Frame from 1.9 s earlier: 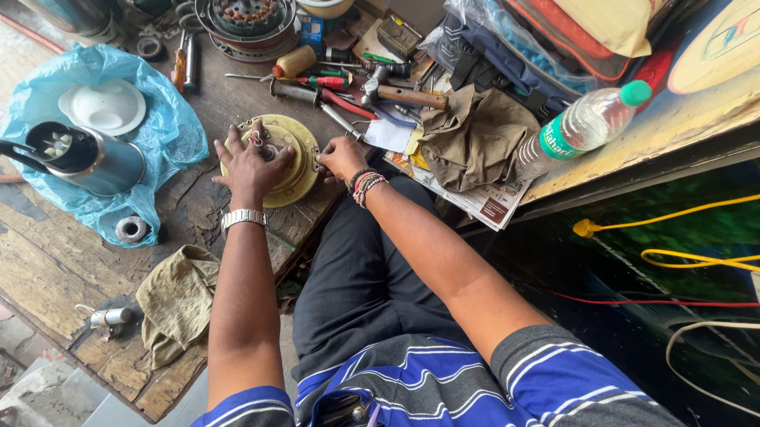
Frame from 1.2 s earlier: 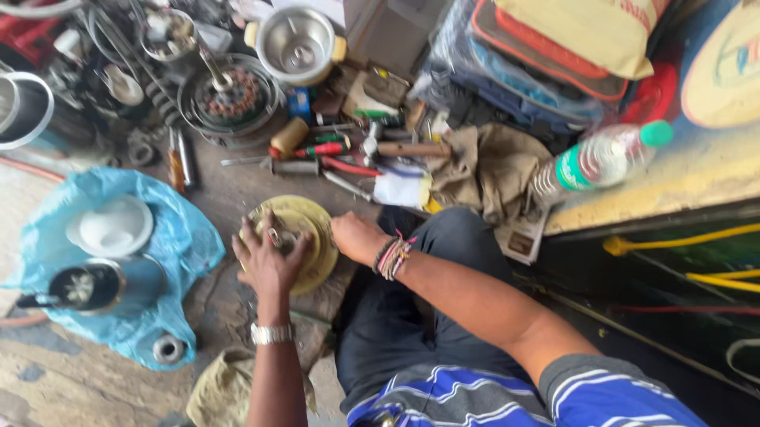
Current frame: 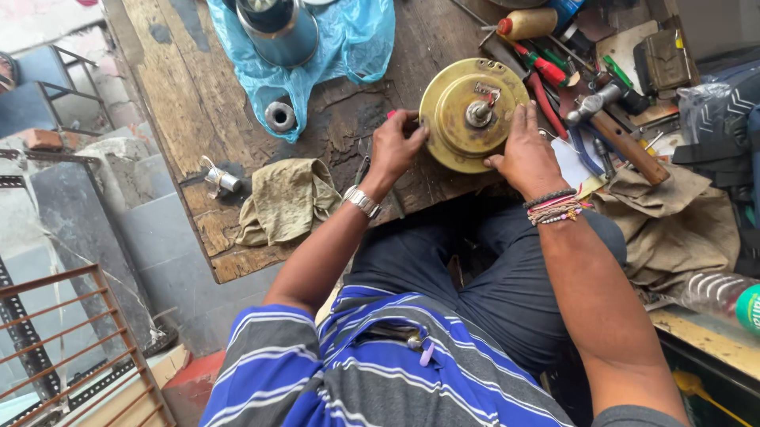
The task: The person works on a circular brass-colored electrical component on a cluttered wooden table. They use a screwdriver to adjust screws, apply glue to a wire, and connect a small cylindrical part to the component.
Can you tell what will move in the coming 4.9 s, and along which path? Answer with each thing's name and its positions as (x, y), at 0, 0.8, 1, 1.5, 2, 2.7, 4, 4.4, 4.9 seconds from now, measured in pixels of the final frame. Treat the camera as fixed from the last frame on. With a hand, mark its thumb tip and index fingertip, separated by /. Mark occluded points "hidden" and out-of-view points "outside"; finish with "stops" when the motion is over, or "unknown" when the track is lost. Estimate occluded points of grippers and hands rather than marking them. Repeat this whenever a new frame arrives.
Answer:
small khaki rag: (286, 200) (286, 200) (286, 200) (367, 177) (485, 199) (669, 234) stops
small silver cylindrical capacitor with wires: (222, 179) (222, 179) (222, 179) (222, 179) (223, 172) (318, 199) stops
green-handled cutting pliers: (366, 166) (376, 160) (398, 147) (390, 154) stops
small flat pink tool: (392, 115) (393, 123) (409, 123) stops
left hand: (425, 127)/(417, 116) (363, 175)/(355, 174) (390, 171)/(375, 156) (369, 192)/(362, 165) (273, 181)/(234, 145) (290, 193)/(272, 173) (321, 211)/(313, 204) (349, 201)/(311, 168) (351, 202)/(314, 166)
right hand: (485, 164)/(524, 105) (504, 140)/(523, 110) (493, 145)/(503, 119) (419, 205)/(425, 166) unknown

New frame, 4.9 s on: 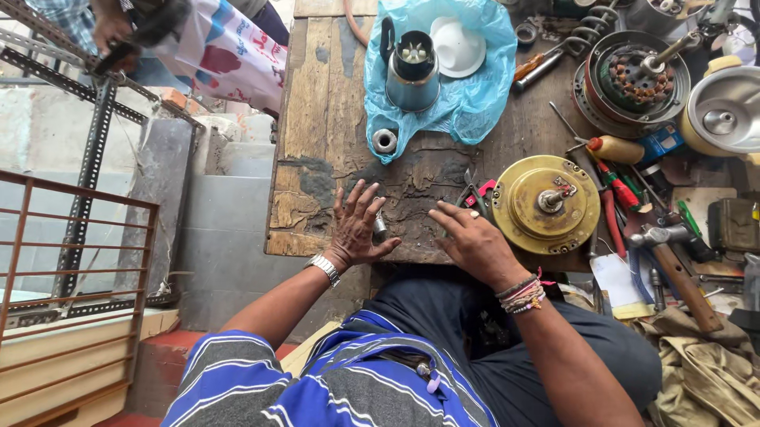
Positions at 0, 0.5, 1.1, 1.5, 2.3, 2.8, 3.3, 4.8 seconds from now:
black pressure cooker lid: (154, 24) (154, 24) (154, 24) (296, 117) (513, 179) (520, 184) (563, 158) (529, 148)
left hand: (399, 240)/(382, 196) (397, 242)/(382, 199) (312, 186)/(310, 163) (243, 140)/(257, 131) (430, 123)/(444, 140) (432, 84)/(460, 91) (466, 131)/(468, 110) (476, 170)/(475, 127)
right hand: (438, 244)/(431, 210) (438, 242)/(433, 212) (446, 242)/(443, 212) (455, 235)/(453, 205) (645, 235)/(570, 207) (488, 262)/(543, 201) (466, 236)/(559, 213) (474, 236)/(498, 224)

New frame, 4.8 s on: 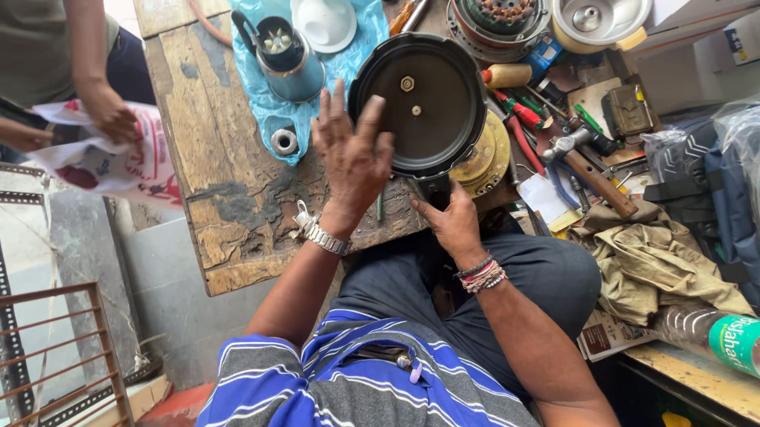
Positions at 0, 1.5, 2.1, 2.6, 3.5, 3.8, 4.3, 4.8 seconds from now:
black pressure cooker lid: (418, 104) (398, 52) stops
aluminium pressure cooker pot with black handle: hidden (61, 99) (61, 99) (61, 99) (61, 99) (61, 99) (61, 99) (131, 119)
left hand: (389, 138)/(371, 97) (363, 58)/(352, 48) (273, 150)/(276, 142) (204, 153)/(233, 143) (205, 152)/(235, 143) (216, 149)/(243, 144) (135, 169)/(130, 177) (177, 140)/(72, 139)
right hand: (411, 201)/(430, 182) (395, 230)/(397, 195) (391, 245)/(389, 216) (398, 237)/(395, 211) (395, 242)/(390, 218) (395, 242)/(390, 218) (401, 238)/(395, 215) (406, 235)/(400, 211)

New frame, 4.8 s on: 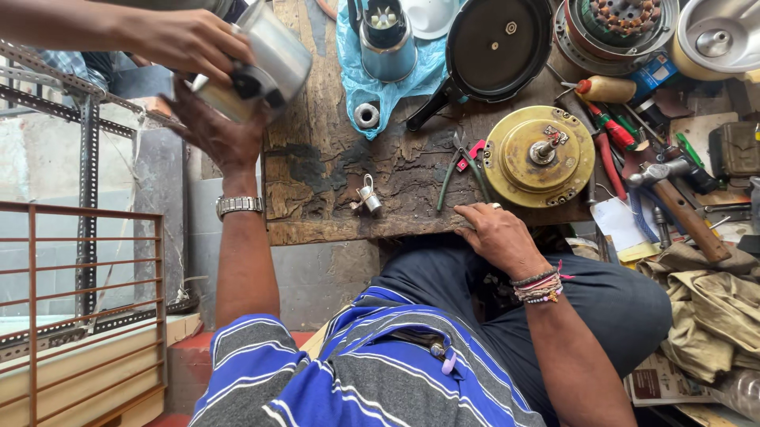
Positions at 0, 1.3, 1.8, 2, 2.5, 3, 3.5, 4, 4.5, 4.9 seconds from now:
aluminium pressure cooker pot with black handle: (255, 62) (382, 128) (395, 135) (399, 137) (412, 138) (416, 133) (463, 76) (514, 7) (491, 52) (530, 40)
left hand: (267, 98)/(183, 80) (407, 104)/(379, 113) (432, 127)/(405, 132) (441, 133)/(413, 135) (450, 145)/(421, 143) (438, 125)/(404, 127) (457, 32)/(427, 20) (520, 81)/(473, 62) (485, 158)/(459, 129) (449, 163)/(403, 65)
right hand: (458, 233)/(458, 208) (500, 195)/(506, 159) (505, 184)/(505, 167) (518, 186)/(521, 168) (518, 189)/(514, 175) (511, 197)/(500, 179) (500, 191)/(524, 163) (546, 174)/(503, 166) (468, 208)/(479, 187) (491, 200)/(507, 179)

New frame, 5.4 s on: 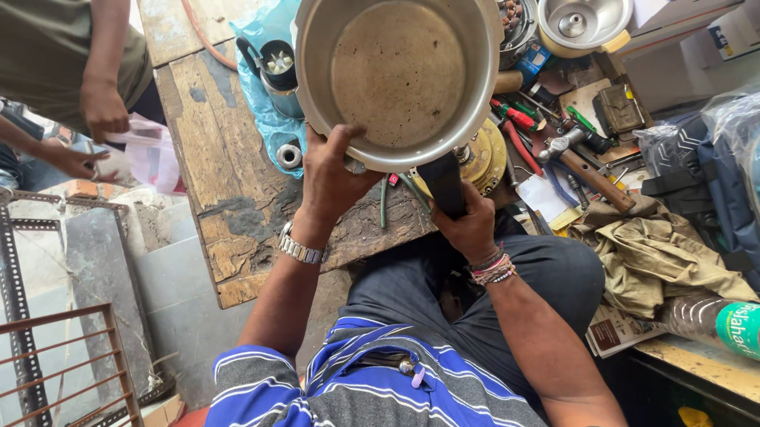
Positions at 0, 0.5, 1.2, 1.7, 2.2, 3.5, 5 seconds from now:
round brass fan motor housing: (477, 160) (477, 160) (477, 160) (477, 160) (477, 160) (477, 160) (454, 156)
aluminium pressure cooker pot with black handle: (398, 71) (381, 70) (424, 50) (409, 61) (398, 69) (392, 51) (380, 43)
green-handled cutting pliers: (394, 193) (394, 193) (394, 193) (394, 193) (394, 193) (394, 193) (379, 196)
left hand: (390, 164)/(358, 123) (285, 85)/(341, 92) (373, 93)/(357, 52) unknown
right hand: (431, 202)/(442, 186) (524, 193)/(468, 156) (431, 209)/(416, 179) (406, 231)/(404, 207) (407, 234)/(406, 212) (509, 185)/(516, 174) (474, 184)/(491, 149)

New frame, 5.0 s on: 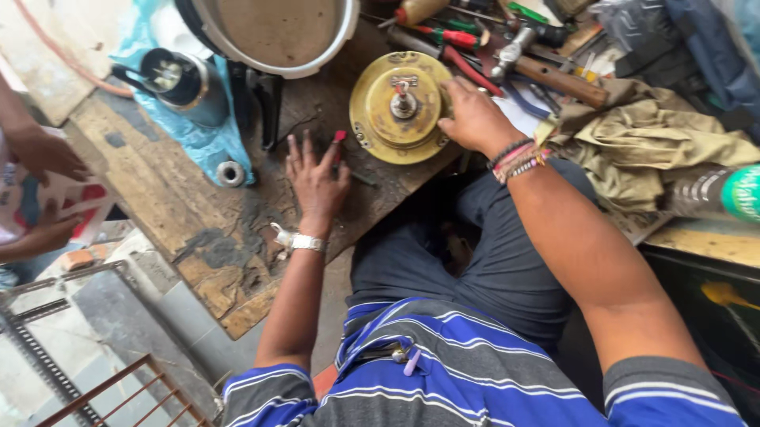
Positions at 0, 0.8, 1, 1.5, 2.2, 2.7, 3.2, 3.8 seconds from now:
round brass fan motor housing: (403, 107) (372, 130) (376, 127) (394, 126) stops
ball-peen hammer with wooden handle: (549, 75) (549, 75) (549, 75) (533, 64) (564, 143) (601, 143) (635, 149) (635, 149)
green-handled cutting pliers: (344, 176) (312, 182) (303, 183) stops
left hand: (344, 164)/(338, 139) (321, 161)/(301, 136) (339, 129)/(319, 112) (348, 134)/(329, 114) (346, 131)/(336, 113) (343, 134)/(340, 117) (345, 144)/(341, 126) (349, 130)/(344, 115)
right hand: (440, 123)/(446, 78) (407, 159)/(395, 85) (460, 89)/(470, 49) (534, 87)/(543, 57) (565, 155)/(562, 130) (605, 159)/(612, 123) (554, 35)/(563, 9) (551, 41)/(558, 26)

